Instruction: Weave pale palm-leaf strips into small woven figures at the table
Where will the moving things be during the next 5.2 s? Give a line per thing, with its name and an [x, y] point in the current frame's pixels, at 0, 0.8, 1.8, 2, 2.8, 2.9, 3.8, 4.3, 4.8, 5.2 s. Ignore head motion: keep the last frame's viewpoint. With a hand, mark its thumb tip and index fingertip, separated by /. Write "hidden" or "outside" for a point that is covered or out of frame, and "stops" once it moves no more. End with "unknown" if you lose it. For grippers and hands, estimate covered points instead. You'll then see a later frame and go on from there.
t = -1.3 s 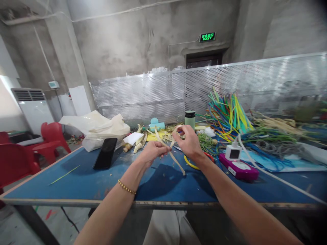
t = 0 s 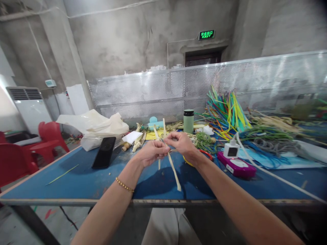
pale palm-leaf strip weaving: [167, 145] [163, 141] [163, 138] [166, 139] [166, 143] [166, 143] [162, 141] [161, 141] stops
left hand: [171, 150]/[166, 153] [166, 140]/[165, 143] [166, 139]/[164, 141] [168, 141]/[166, 143] [170, 144]/[165, 148] [169, 143]/[166, 146] [166, 140]/[166, 140] [165, 140]/[165, 142] [164, 140]/[163, 142] [163, 139]/[162, 141]
right hand: [164, 140]/[166, 143] [166, 141]/[166, 146] [164, 138]/[167, 143] [167, 134]/[170, 139] [167, 138]/[171, 143] [167, 137]/[170, 143] [164, 145]/[165, 149] [163, 146]/[166, 151] [162, 147]/[164, 152] [160, 149]/[162, 154]

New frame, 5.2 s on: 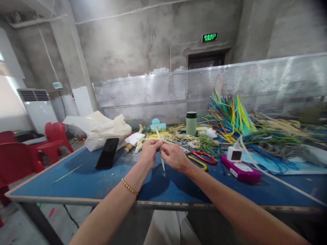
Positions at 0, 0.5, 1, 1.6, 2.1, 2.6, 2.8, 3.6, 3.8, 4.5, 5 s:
pale palm-leaf strip weaving: [161, 143] [166, 141] [167, 142] [168, 145] [168, 145] [169, 143] [170, 144] [167, 147] [166, 146] [166, 143] [166, 142]
left hand: [165, 141]/[164, 143] [169, 143]/[167, 146] [172, 144]/[167, 149] [170, 148]/[171, 151] [174, 150]/[171, 152] [173, 146]/[171, 150] [172, 145]/[169, 150] [170, 149]/[166, 153] [169, 148]/[165, 152] [169, 145]/[167, 146] [165, 144]/[163, 141]
right hand: [162, 151]/[164, 156] [171, 137]/[173, 144] [169, 138]/[170, 145] [170, 138]/[173, 146] [169, 143]/[170, 146] [170, 143]/[171, 146] [172, 145]/[174, 148] [167, 145]/[169, 147] [167, 144]/[169, 148] [169, 144]/[170, 146] [170, 143]/[170, 145]

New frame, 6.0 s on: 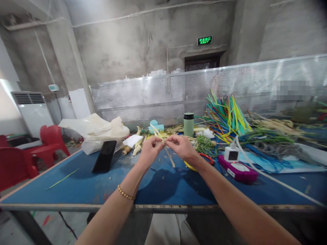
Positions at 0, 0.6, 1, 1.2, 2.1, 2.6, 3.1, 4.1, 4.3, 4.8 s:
left hand: [167, 144]/[162, 144] [167, 143]/[164, 146] [167, 143]/[165, 146] [166, 141]/[164, 145] [164, 142]/[164, 144] [167, 143]/[164, 150] [166, 142]/[162, 151] [170, 147]/[168, 149] [168, 147]/[166, 149] [170, 150]/[166, 152]

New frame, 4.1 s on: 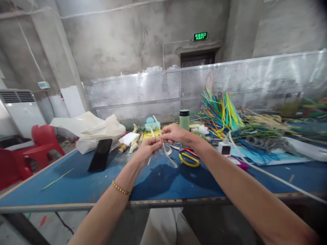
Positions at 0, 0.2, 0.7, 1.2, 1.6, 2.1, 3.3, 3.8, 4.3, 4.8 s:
left hand: [166, 144]/[164, 146] [163, 144]/[162, 146] [165, 147]/[162, 148] [166, 151]/[162, 151] [161, 140]/[161, 143] [162, 142]/[161, 144] [158, 138]/[157, 137] stops
right hand: [162, 139]/[163, 140] [159, 139]/[163, 141] [160, 139]/[163, 142] [160, 143]/[161, 144] [160, 134]/[162, 141] [163, 138]/[164, 142] [162, 134]/[162, 138] [157, 142]/[157, 147] [156, 143]/[157, 148] [155, 144]/[155, 149]

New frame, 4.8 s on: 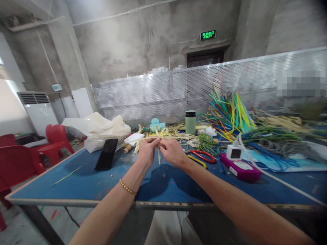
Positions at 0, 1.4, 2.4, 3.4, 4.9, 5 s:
left hand: [163, 139]/[162, 138] [167, 140]/[164, 144] [167, 144]/[166, 146] [168, 143]/[166, 146] [163, 140]/[162, 143] [163, 140]/[162, 143]
right hand: [160, 146]/[160, 151] [165, 137]/[168, 141] [165, 139]/[167, 143] [165, 139]/[167, 142] [164, 141]/[166, 146] [164, 141]/[166, 146]

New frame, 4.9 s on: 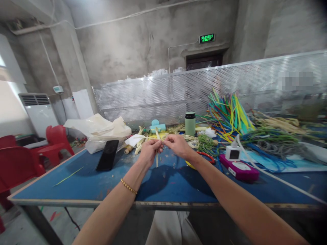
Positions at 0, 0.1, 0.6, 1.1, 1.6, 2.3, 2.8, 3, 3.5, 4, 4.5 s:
left hand: [163, 141]/[162, 144] [163, 141]/[162, 144] [163, 142]/[161, 145] [166, 143]/[166, 145] [166, 142]/[163, 147] [167, 145]/[163, 149] [169, 145]/[166, 150] [169, 149]/[167, 152] [169, 145]/[165, 148] [171, 150]/[166, 151] [163, 143]/[162, 140]
right hand: [164, 142]/[166, 147] [164, 142]/[166, 147] [163, 143]/[166, 148] [164, 138]/[165, 142] [164, 140]/[166, 143] [164, 141]/[167, 144] [166, 136]/[166, 139] [162, 143]/[164, 144] [164, 139]/[166, 143] [164, 142]/[167, 145] [170, 131]/[170, 137]

